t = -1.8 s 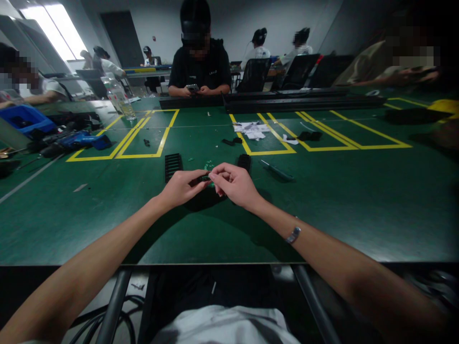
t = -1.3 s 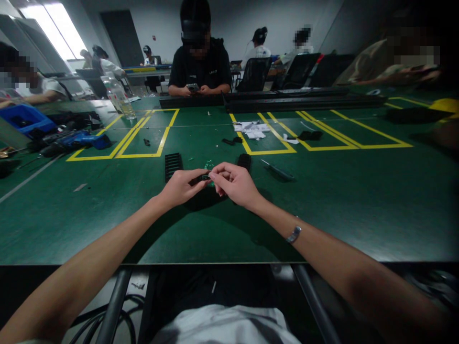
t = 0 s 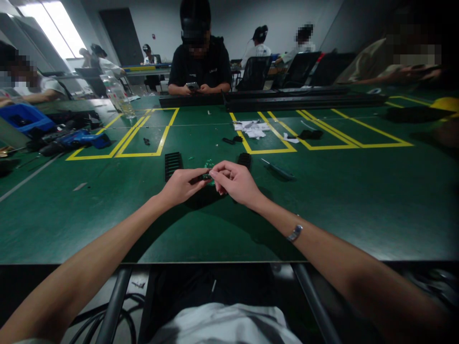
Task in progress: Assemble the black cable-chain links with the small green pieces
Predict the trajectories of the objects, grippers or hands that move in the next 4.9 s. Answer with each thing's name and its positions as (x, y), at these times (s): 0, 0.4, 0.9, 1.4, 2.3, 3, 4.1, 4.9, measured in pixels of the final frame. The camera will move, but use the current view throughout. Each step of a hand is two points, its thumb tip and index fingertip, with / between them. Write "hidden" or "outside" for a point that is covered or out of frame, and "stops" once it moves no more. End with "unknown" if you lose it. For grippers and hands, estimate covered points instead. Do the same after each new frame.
right hand: (211, 173)/(212, 176) (210, 173)/(212, 176) (210, 173)/(212, 177) (211, 172)/(213, 176) (215, 166)/(216, 171) (219, 163)/(220, 167) (216, 167)/(214, 165) (216, 166)/(215, 168)

